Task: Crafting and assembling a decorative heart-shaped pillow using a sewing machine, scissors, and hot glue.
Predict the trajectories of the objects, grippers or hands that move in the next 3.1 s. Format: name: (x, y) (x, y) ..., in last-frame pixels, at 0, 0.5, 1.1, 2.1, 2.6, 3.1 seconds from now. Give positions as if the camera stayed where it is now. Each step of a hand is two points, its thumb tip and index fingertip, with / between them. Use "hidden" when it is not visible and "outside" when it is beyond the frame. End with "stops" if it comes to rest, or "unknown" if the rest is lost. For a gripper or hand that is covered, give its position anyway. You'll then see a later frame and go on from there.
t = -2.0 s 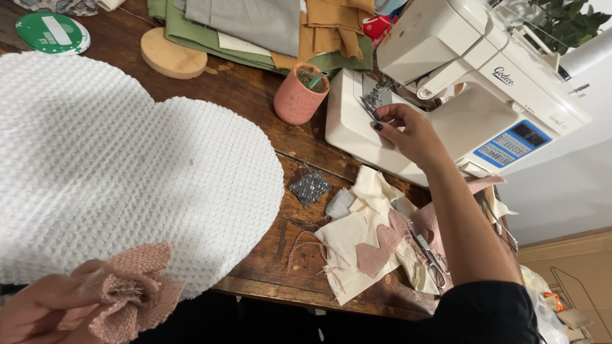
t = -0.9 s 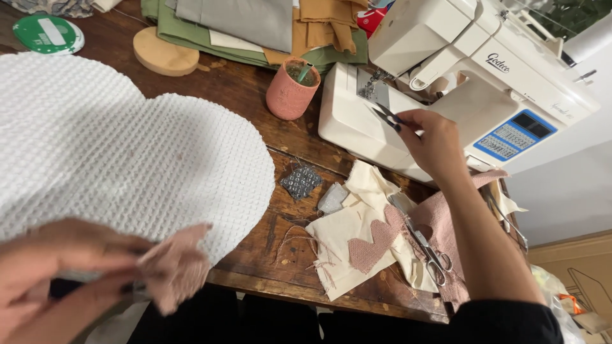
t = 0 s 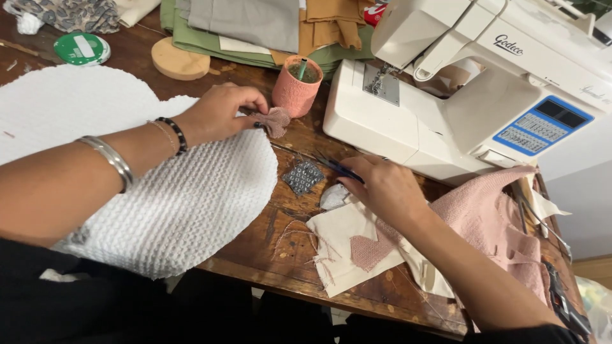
left hand: (263, 125)/(266, 112) (382, 112)/(376, 96) (377, 82)/(375, 79) (365, 102)/(370, 107) (365, 114)/(372, 117) (365, 104)/(373, 109)
right hand: (345, 182)/(346, 167) outside outside/(596, 105) outside/(585, 109) (378, 111)/(367, 90) (400, 110)/(391, 108)

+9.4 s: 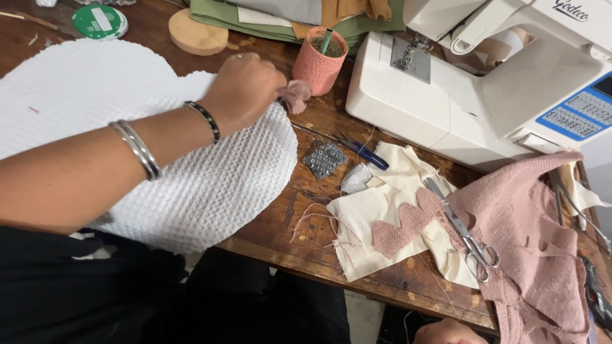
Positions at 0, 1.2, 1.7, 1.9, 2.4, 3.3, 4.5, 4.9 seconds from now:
pink fabric flower: (295, 96) (362, 250) (360, 292) (370, 309) (371, 243) (380, 330) (364, 269) (366, 310)
left hand: (282, 90)/(272, 98) (333, 248)/(347, 226) (327, 277)/(355, 271) (329, 289)/(351, 291) (330, 242)/(343, 234) (342, 308)/(355, 307) (331, 264)/(337, 252) (331, 300)/(342, 295)

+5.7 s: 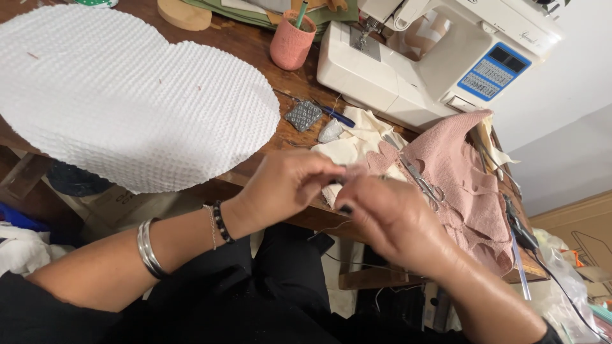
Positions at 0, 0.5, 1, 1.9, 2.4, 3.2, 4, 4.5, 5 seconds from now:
pink fabric flower: (355, 174) (363, 181) (331, 131) (342, 144) (341, 148) (343, 157) (365, 206) (356, 171) (358, 220)
left hand: (333, 180)/(342, 176) (334, 183)/(340, 167) (308, 148)/(311, 128) (323, 145)/(327, 132) (318, 158)/(327, 140) (322, 162)/(326, 148) (338, 205)/(343, 191) (332, 174)/(336, 164) (334, 210)/(337, 196)
right hand: (345, 197)/(341, 202) (374, 148)/(362, 160) (380, 257)/(370, 262) (321, 184)/(324, 192) (334, 180)/(347, 177) (326, 200)/(334, 215) (362, 171)/(365, 182) (331, 208)/(342, 214) (354, 181)/(350, 193)

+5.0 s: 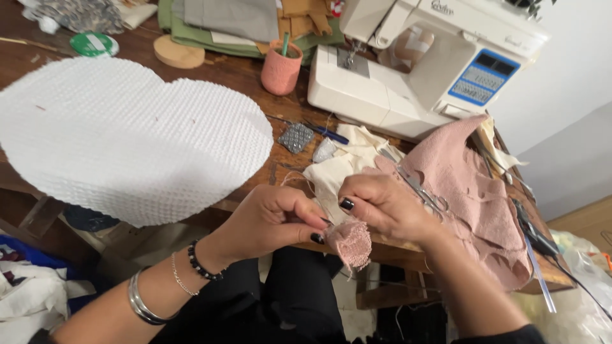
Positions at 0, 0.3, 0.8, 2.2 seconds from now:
pink fabric flower: (350, 243) (337, 195) (358, 260) (345, 237)
left hand: (325, 234)/(327, 219) (310, 199)/(311, 192) (328, 246)/(334, 242) (312, 231)/(314, 226)
right hand: (344, 202)/(343, 214) (323, 229)/(323, 233) (340, 212)/(371, 219) (328, 197)/(349, 210)

